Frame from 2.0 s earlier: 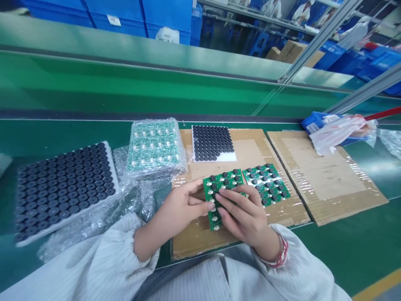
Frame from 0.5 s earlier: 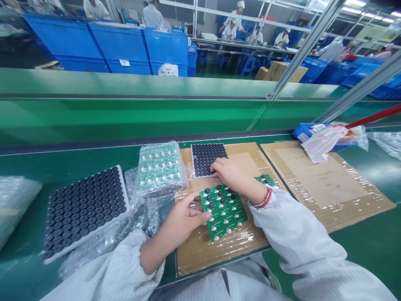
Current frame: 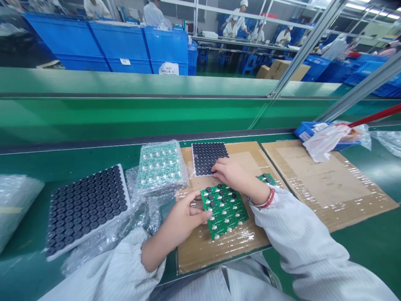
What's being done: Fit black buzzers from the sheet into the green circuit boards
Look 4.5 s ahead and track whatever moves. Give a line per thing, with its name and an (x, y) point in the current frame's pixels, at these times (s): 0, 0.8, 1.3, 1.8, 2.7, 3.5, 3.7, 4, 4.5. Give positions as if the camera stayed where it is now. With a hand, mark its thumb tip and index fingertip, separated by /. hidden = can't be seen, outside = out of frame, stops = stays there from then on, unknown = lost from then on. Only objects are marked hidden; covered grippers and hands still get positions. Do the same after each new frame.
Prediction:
round black buzzer: hidden (239, 175) (231, 204) (220, 214) (219, 218) stops
left hand: (213, 211)/(209, 193) (214, 211)/(210, 193) (213, 212)/(208, 192) (216, 216)/(208, 191) (217, 224)/(213, 191) (216, 220)/(211, 191) stops
right hand: (214, 174)/(214, 174) (241, 181)/(240, 172) (236, 208)/(232, 206) (226, 220)/(222, 217) (228, 224)/(220, 219) (230, 223)/(218, 218) (230, 226)/(217, 219) (228, 223)/(218, 218) (226, 222)/(220, 218)

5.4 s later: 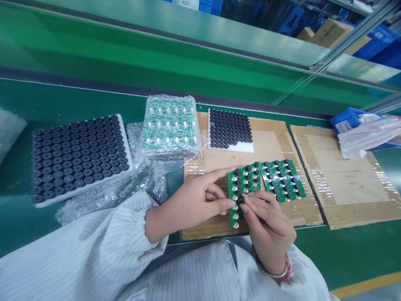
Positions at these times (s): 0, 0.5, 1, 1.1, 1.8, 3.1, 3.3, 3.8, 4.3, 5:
round black buzzer: (241, 199) (241, 201) (241, 202) (240, 202) (240, 201) (232, 193) (231, 191) stops
left hand: (235, 206)/(235, 168) (236, 206)/(238, 168) (236, 207)/(240, 168) (236, 206)/(239, 168) (236, 206)/(238, 168) (229, 195)/(224, 166) (229, 191)/(220, 166) stops
right hand: (243, 204)/(245, 202) (243, 206)/(244, 206) (243, 206)/(245, 207) (242, 205)/(244, 207) (242, 206)/(243, 205) (245, 204)/(237, 194) (270, 187)/(263, 180) (237, 145)/(234, 143) (234, 145)/(232, 143) (235, 145)/(232, 140)

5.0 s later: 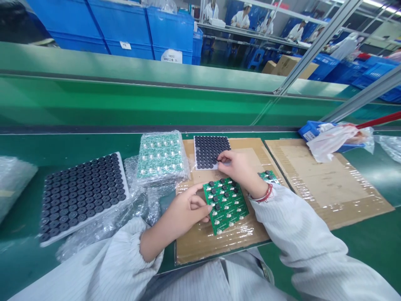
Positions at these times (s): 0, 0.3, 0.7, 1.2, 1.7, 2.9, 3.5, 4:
round black buzzer: (219, 161) (227, 155) (245, 170) (232, 202) stops
right hand: (220, 164)/(216, 160) (227, 157)/(224, 154) (246, 173)/(244, 168) (237, 204)/(234, 204) (236, 206)/(231, 207) (238, 208)/(229, 204) (236, 208)/(229, 204) (236, 206)/(231, 206)

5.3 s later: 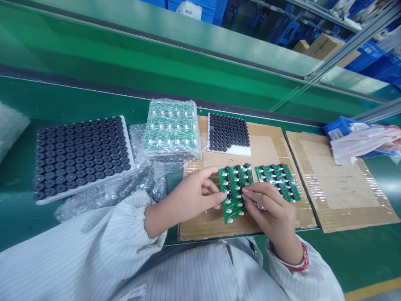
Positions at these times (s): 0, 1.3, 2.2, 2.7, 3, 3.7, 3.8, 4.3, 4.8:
round black buzzer: (241, 191) (243, 192) (243, 189) (241, 190) (242, 190) (242, 190) (241, 190) (242, 189) (254, 186)
left hand: (228, 196)/(225, 168) (230, 198)/(226, 168) (227, 194)/(218, 172) stops
right hand: (247, 194)/(242, 194) (247, 195)/(245, 195) (247, 193)/(245, 192) (246, 194)/(243, 193) (245, 193)/(244, 193) (245, 194)/(243, 191) (246, 194)/(244, 191) (247, 194)/(244, 191) (256, 190)/(258, 181)

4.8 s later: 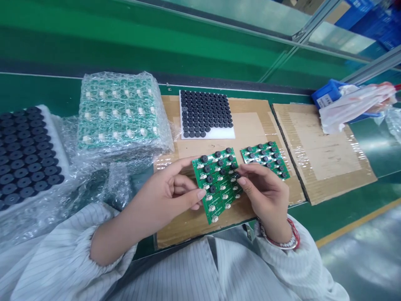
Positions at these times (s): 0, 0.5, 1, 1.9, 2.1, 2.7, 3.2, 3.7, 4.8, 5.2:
round black buzzer: (237, 175) (231, 177) (231, 180) (226, 183) (225, 183) (221, 175) (222, 180) stops
round black buzzer: hidden hidden hidden hidden hidden hidden hidden hidden (236, 142) (247, 170)
right hand: (240, 179)/(241, 168) (235, 180)/(229, 173) (234, 185)/(234, 183) (231, 186)/(227, 184) (231, 186)/(225, 183) (250, 181)/(224, 173) (207, 135)/(205, 134) (208, 131)/(205, 133) (236, 146)/(237, 136) (249, 175)/(250, 169)

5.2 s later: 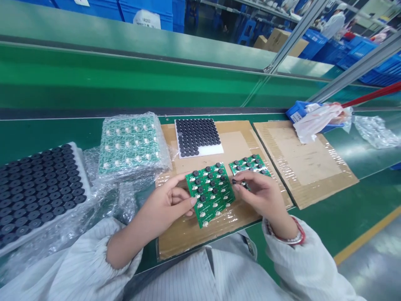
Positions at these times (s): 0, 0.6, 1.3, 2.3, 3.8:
round black buzzer: (234, 181) (223, 184) (226, 184) (223, 184) (223, 183)
right hand: (236, 185)/(235, 180) (231, 189)/(222, 186) (232, 188)/(227, 186) (242, 189)/(219, 187) (225, 184)/(223, 186)

